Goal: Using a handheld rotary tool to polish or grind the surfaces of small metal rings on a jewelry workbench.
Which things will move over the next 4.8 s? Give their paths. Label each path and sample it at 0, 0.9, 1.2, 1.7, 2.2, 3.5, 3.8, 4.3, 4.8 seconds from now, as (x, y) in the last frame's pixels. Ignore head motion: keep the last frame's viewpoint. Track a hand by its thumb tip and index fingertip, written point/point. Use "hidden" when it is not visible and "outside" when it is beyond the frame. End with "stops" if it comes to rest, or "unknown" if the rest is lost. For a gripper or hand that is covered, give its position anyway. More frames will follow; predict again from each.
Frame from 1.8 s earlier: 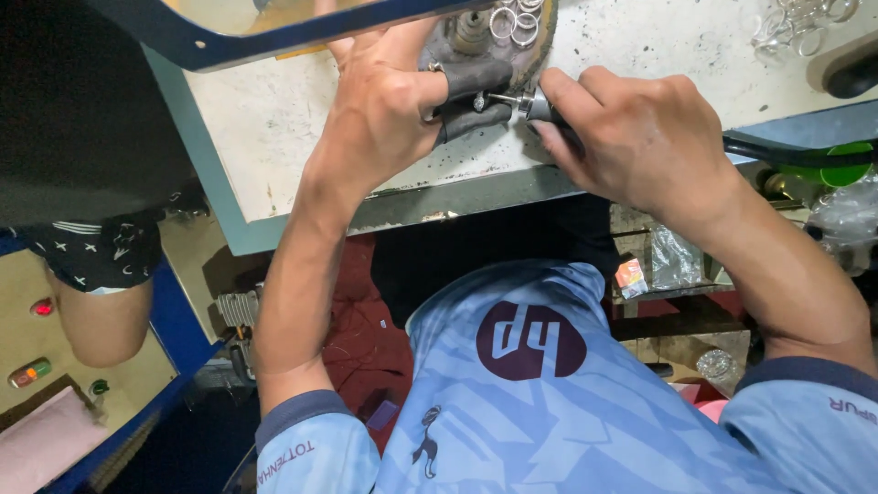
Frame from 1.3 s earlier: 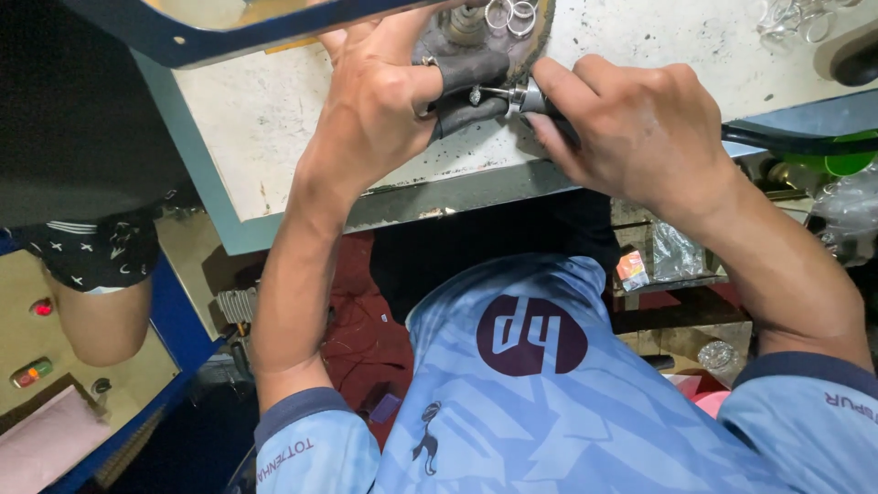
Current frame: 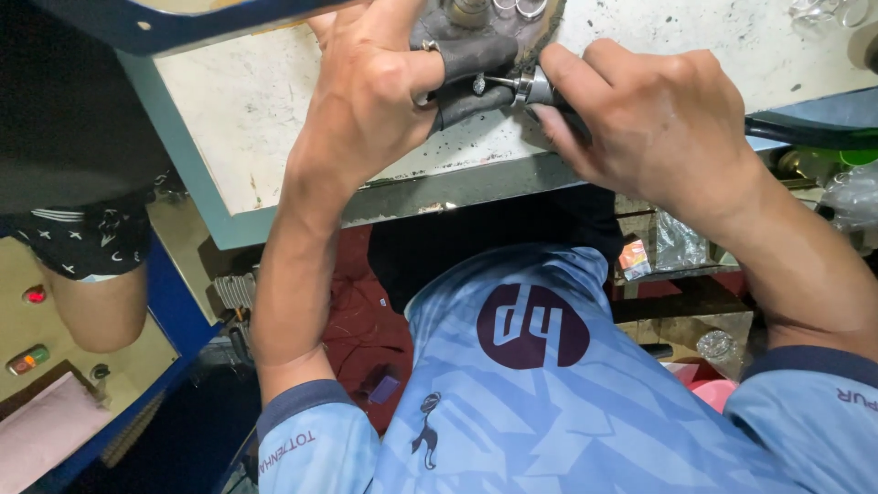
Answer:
gray rotary tool handpiece: (546, 89) (601, 94) (553, 92) (547, 92) (552, 91) (558, 88) (556, 90) (555, 88) (625, 77)
small silver ring: (479, 85) (480, 87) (482, 87) (480, 86) (487, 85) (485, 86) (486, 85) (486, 83) (438, 132)
left hand: (471, 51)/(452, 75) (428, 53)/(416, 91) (464, 53)/(454, 76) (429, 41)/(428, 84) (487, 55)/(494, 50) (443, 55)/(439, 86) (429, 56)/(425, 92) (418, 64)/(420, 92) (470, 134)/(433, 132)
right hand: (544, 109)/(570, 67) (597, 112)/(609, 60) (553, 111)/(574, 66) (544, 111)/(576, 70) (551, 109)/(575, 63) (555, 109)/(574, 62) (559, 113)/(576, 64) (554, 106)/(575, 58) (613, 88)/(623, 43)

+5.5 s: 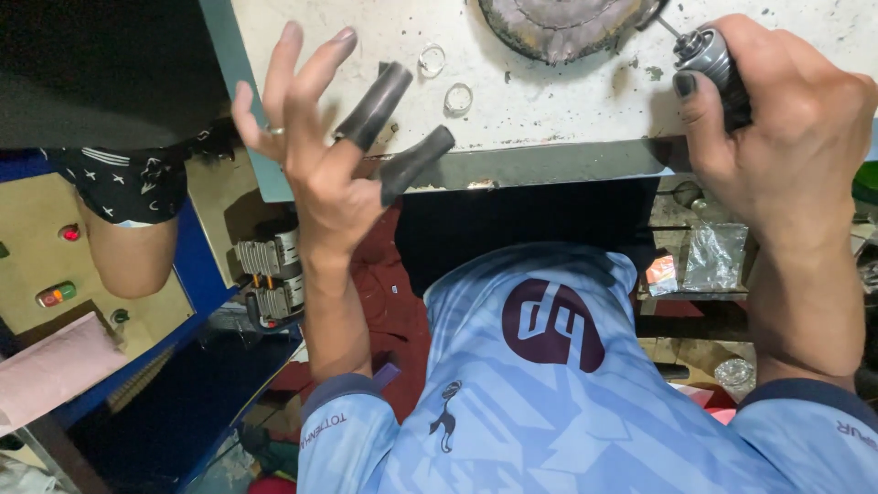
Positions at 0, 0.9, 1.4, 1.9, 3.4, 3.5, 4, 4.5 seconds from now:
gray rotary tool handpiece: (711, 60) (707, 57) (731, 32) (741, 19) (588, 1) (587, 17) (594, 5) outside
small silver ring: (458, 99) (411, 66) (401, 57) stops
left hand: (454, 139)/(395, 111) (408, 116)/(381, 154) (335, 88)/(332, 83) (340, 90)/(335, 107) (467, 120)/(450, 139) (495, 97)/(478, 107) (518, 39)/(521, 33) (517, 31)/(534, 26)
right hand: (691, 70)/(715, 24) (688, 66)/(708, 40) (710, 45)/(745, 30) (714, 46)/(755, 3) (629, 15)/outside (582, 26)/outside (575, 38)/outside (708, 8)/outside

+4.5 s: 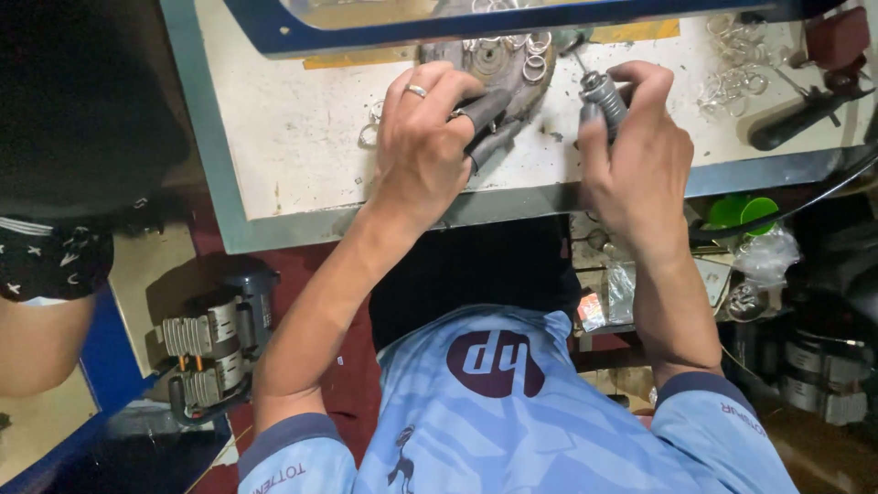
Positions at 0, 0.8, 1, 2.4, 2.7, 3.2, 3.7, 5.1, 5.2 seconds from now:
gray rotary tool handpiece: (604, 102) (609, 68) (608, 69) (543, 142) (542, 144) (545, 143) stops
left hand: (462, 121)/(475, 118) (470, 114)/(456, 141) (473, 111)/(467, 128) (459, 102)/(459, 139) (455, 104)/(468, 126) (460, 105)/(454, 143) (462, 108)/(452, 145) (466, 97)/(452, 143) (464, 95)/(447, 152)
right hand: (590, 109)/(614, 82) (607, 81)/(621, 70) (605, 81)/(620, 69) (536, 157)/(551, 123) (538, 158)/(553, 126) (540, 157)/(551, 121) (539, 155)/(551, 122) (544, 153)/(540, 116) (542, 154)/(541, 116)

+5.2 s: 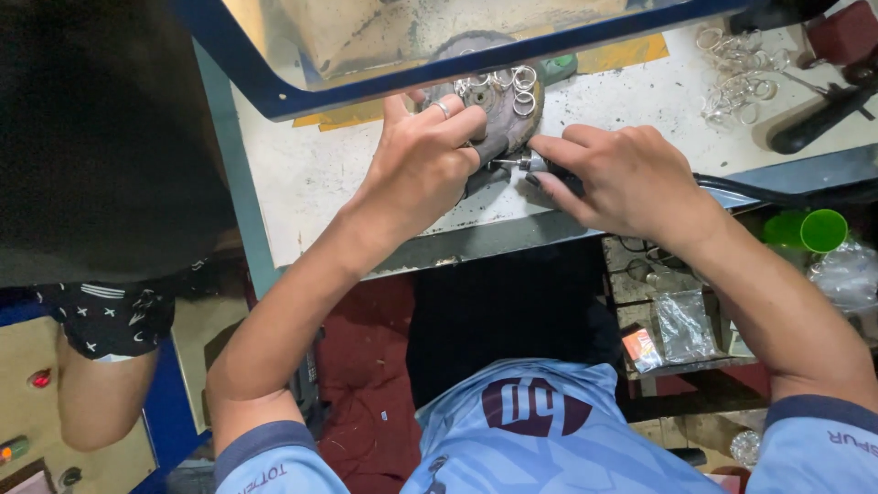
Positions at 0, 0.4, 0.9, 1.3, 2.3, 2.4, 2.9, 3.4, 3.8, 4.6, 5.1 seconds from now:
gray rotary tool handpiece: (543, 162) (544, 165) (545, 164) (544, 163) (543, 164) (542, 165) (540, 167) (542, 168) (544, 167) (594, 154) (593, 152)
small silver ring: (491, 165) (490, 167) (492, 166) (491, 164) (491, 164) (491, 164) (489, 168) (491, 166) (492, 165) (427, 192) (400, 166)
left hand: (456, 132)/(444, 185) (466, 138)/(452, 179) (452, 131)/(445, 182) (447, 135)/(446, 182) (443, 136)/(437, 179) (445, 136)/(437, 181) (447, 134)/(438, 180) (441, 142)/(452, 166) (441, 137)/(452, 177) (414, 187)/(408, 194) (425, 220)/(393, 218)
right hand: (540, 179)/(537, 145) (538, 182)/(537, 144) (542, 181)/(534, 143) (539, 181)/(540, 142) (539, 181)/(540, 145) (538, 183)/(541, 146) (542, 183)/(539, 146) (540, 184)/(541, 147) (540, 184)/(541, 143) (589, 164)/(585, 128) (588, 161)/(584, 127)

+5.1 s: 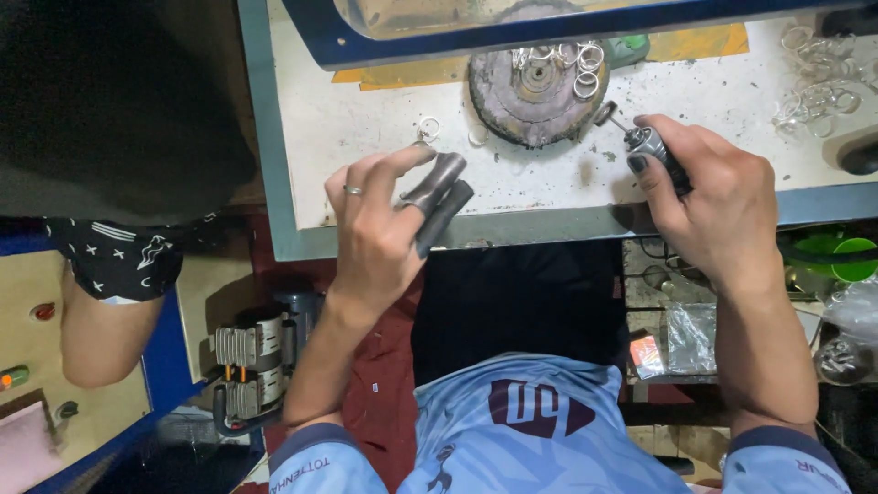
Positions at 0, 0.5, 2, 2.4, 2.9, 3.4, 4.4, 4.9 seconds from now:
gray rotary tool handpiece: (650, 148) (650, 147) (666, 219) (669, 236) (657, 237) (646, 191) (569, 63) (562, 61)
left hand: (464, 199)/(428, 193) (404, 178)/(391, 203) (583, 240)/(559, 175) (580, 237)/(587, 166) (585, 238)/(577, 178) (521, 221)/(536, 184) (488, 158)/(466, 131) (479, 180)/(462, 167)
right hand: (643, 157)/(645, 119) (644, 157)/(644, 118) (606, 241)/(612, 203) (606, 249)/(636, 238) (599, 243)/(612, 235) (608, 183)/(628, 172) (544, 60)/(574, 64) (535, 55)/(547, 74)

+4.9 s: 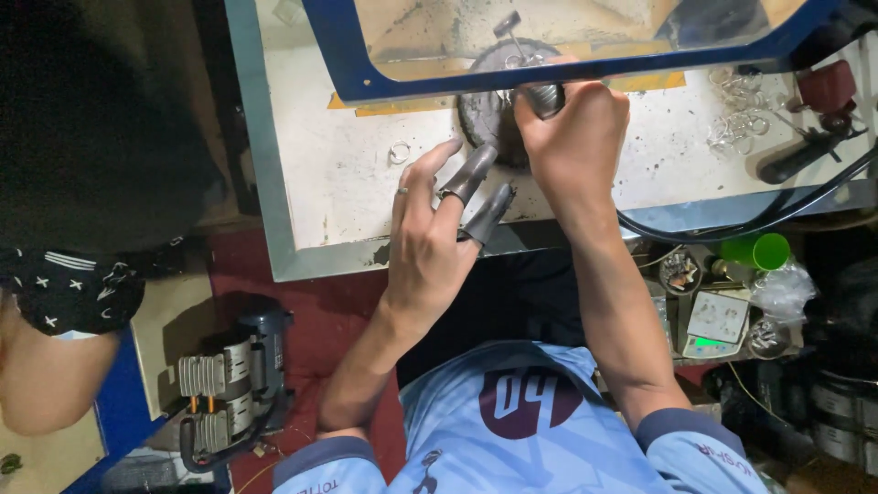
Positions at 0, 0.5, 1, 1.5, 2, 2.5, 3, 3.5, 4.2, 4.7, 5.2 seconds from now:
gray rotary tool handpiece: (542, 96) (565, 148) (557, 157) (648, 120) (628, 118) (636, 117) (567, 177) (561, 176) stops
left hand: (478, 200)/(464, 190) (501, 194)/(488, 194) (496, 179)/(497, 172) (476, 174)/(488, 183) (487, 179)/(485, 188) (480, 159)/(497, 168) (491, 172)/(485, 169) (518, 167)/(498, 156) (533, 178)/(507, 155) (532, 175)/(508, 156) (523, 176)/(493, 163)
right hand: (519, 91)/(530, 107) (547, 153)/(552, 132) (540, 166)/(549, 145) (641, 125)/(647, 114) (625, 131)/(638, 106) (631, 127)/(640, 105) (562, 188)/(573, 159) stops

